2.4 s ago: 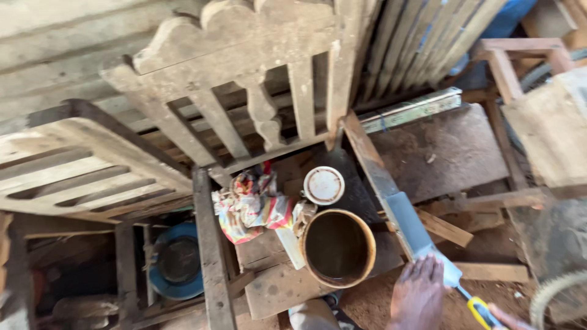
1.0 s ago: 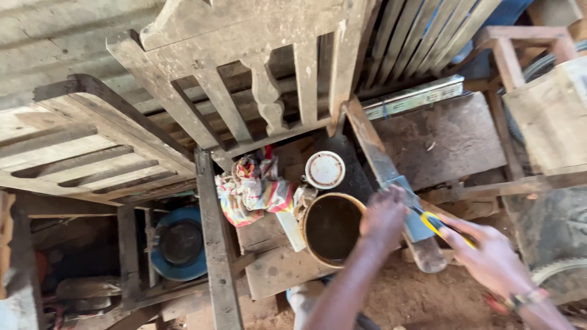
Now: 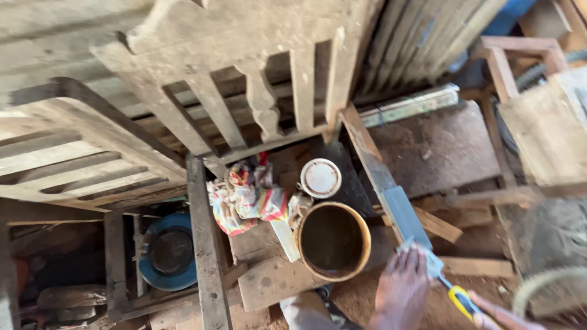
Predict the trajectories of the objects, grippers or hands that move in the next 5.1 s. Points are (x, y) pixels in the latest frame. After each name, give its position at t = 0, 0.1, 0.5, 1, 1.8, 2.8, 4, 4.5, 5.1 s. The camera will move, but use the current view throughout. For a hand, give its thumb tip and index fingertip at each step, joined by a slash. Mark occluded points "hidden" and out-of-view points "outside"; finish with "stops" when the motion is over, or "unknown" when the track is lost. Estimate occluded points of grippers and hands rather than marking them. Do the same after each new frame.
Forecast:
wide chisel with yellow and black handle: (451, 288) (439, 244) (450, 292) (431, 256) (443, 259) (444, 278) (434, 271) (428, 241) (428, 244)
left hand: (420, 272)/(417, 242) (408, 242)/(407, 216) (416, 281)/(414, 248) (399, 256)/(398, 226) (410, 249)/(409, 218) (414, 274)/(407, 243) (405, 264)/(402, 236) (398, 245)/(402, 219) (393, 255)/(401, 236)
right hand: (472, 292)/(466, 272) (462, 266)/(458, 250) (470, 307)/(467, 281) (455, 274)/(447, 249) (466, 267)/(460, 248) (467, 293)/(462, 271) (458, 286)/(452, 266) (458, 271)/(452, 249) (462, 277)/(453, 256)

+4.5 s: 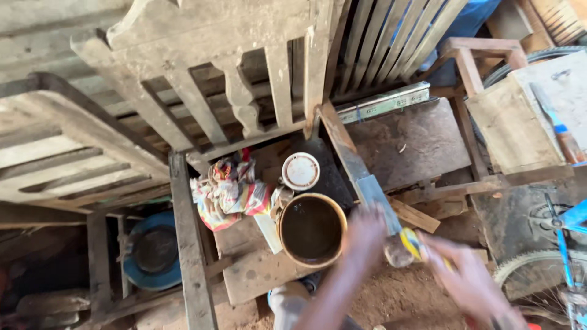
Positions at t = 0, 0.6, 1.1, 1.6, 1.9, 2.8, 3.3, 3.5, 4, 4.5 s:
wide chisel with yellow and black handle: (404, 233) (404, 236) (394, 208) (399, 207) (426, 267) (407, 211) (414, 235) (396, 209) (404, 219) (419, 238)
left hand: (377, 238)/(380, 213) (372, 247)/(380, 229) (372, 208)/(371, 190) (380, 208)/(379, 198) (394, 259)/(391, 231) (385, 214)/(384, 203) (389, 228)/(384, 206) (373, 209)/(373, 196) (381, 223)/(381, 208) (393, 236)/(387, 210)
right hand: (430, 259)/(426, 239) (435, 265)/(428, 246) (421, 234)/(419, 221) (427, 227)/(425, 216) (447, 286)/(442, 266) (433, 243)/(431, 230) (433, 246)/(431, 232) (419, 232)/(420, 222) (429, 243)/(427, 229) (442, 270)/(439, 252)

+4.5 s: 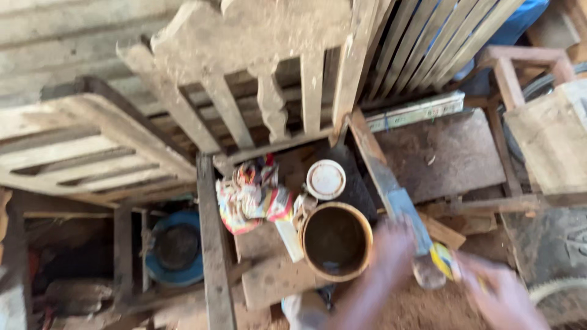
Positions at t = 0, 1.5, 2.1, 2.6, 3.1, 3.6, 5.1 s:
wide chisel with yellow and black handle: (435, 247) (433, 249) (437, 257) (406, 211) (465, 291) (441, 309) (350, 245)
left hand: (407, 244)/(401, 217) (407, 249)/(402, 228) (414, 258)/(406, 231) (390, 200)/(383, 186) (445, 242)/(432, 223) (405, 256)/(403, 253) (321, 240)/(320, 235)
right hand: (458, 281)/(455, 262) (456, 275)/(453, 255) (466, 284)/(461, 264) (430, 234)/(422, 223) outside/(475, 291) outside/(441, 313) (357, 260)/(356, 240)

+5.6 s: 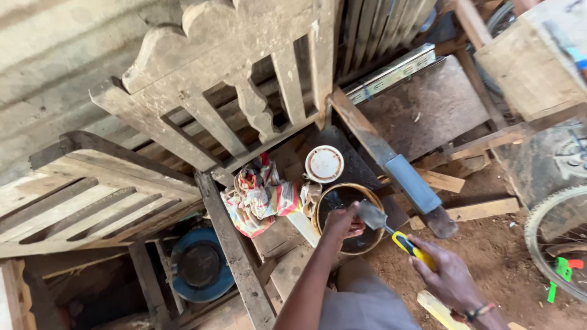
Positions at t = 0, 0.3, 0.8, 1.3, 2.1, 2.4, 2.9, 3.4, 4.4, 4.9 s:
wide chisel with yellow and black handle: (394, 234) (411, 252) (433, 262) (427, 261) (429, 267) (429, 267) (448, 264) (483, 269) (498, 268) (498, 265)
left hand: (356, 206)/(358, 217) (378, 215)/(376, 211) (420, 220)/(421, 208) (436, 227)/(433, 221) (434, 213)/(440, 230) (421, 206)/(441, 235) (406, 207)/(434, 221) (410, 225)/(423, 218) (410, 250)/(422, 217) (409, 236)/(415, 216)
right hand: (412, 260)/(411, 234) (420, 284)/(425, 248) (439, 277)/(412, 261) (434, 274)/(407, 253) (434, 279)/(412, 256) (435, 280)/(415, 255) (451, 274)/(445, 250) (485, 281)/(486, 245) (505, 279)/(508, 243) (507, 282)/(510, 246)

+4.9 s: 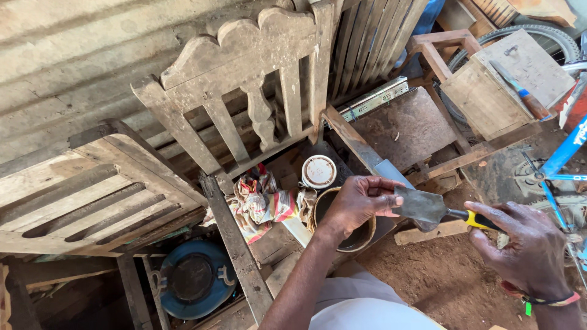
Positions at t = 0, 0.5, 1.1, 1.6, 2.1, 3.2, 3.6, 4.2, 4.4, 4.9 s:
wide chisel with yellow and black handle: (466, 215) (463, 220) (458, 219) (458, 221) (440, 229) (446, 185) (451, 182) (428, 159) (465, 195) (462, 191)
left hand: (400, 200)/(403, 187) (395, 189)/(399, 192) (396, 196)/(398, 192) (400, 210)/(404, 194) (350, 203)/(353, 206) (420, 199)/(411, 176) (427, 198)/(415, 175) (417, 175)/(396, 158) (449, 203)/(424, 184) (453, 200)/(424, 176)
right hand: (475, 233)/(473, 203) (473, 237)/(469, 207) (468, 236)/(464, 207) (463, 236)/(461, 208) (450, 244)/(450, 228) (452, 197)/(438, 185) (440, 186)/(426, 172) (418, 165)/(405, 155) (443, 196)/(430, 180) (441, 191)/(428, 175)

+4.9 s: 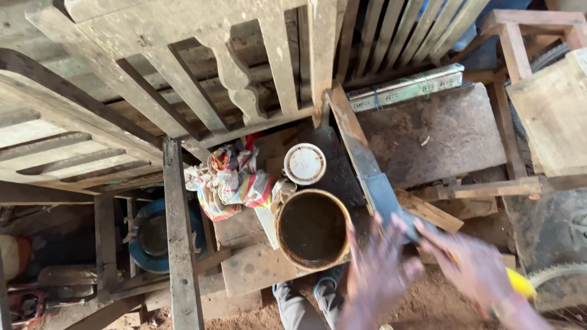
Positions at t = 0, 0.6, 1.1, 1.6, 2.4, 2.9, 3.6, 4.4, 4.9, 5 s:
wide chisel with yellow and black handle: (448, 252) (453, 257) (448, 254) (441, 240) (437, 234) (434, 258) (419, 208) (426, 211) (417, 186) (428, 215)
left hand: (426, 259)/(403, 213) (428, 256)/(407, 215) (425, 257)/(399, 214) (421, 253)/(394, 214) (413, 245)/(385, 209) (410, 262)/(382, 224) (399, 220)/(373, 188) (407, 221)/(387, 185) (402, 203)/(382, 167) (408, 227)/(388, 189)
right hand: (422, 238)/(414, 212) (429, 243)/(420, 214) (423, 241)/(416, 215) (420, 235)/(408, 211) (410, 230)/(401, 209) (405, 250)/(397, 222) (396, 208)/(389, 190) (406, 208)/(403, 186) (401, 192)/(400, 171) (408, 212)/(404, 188)

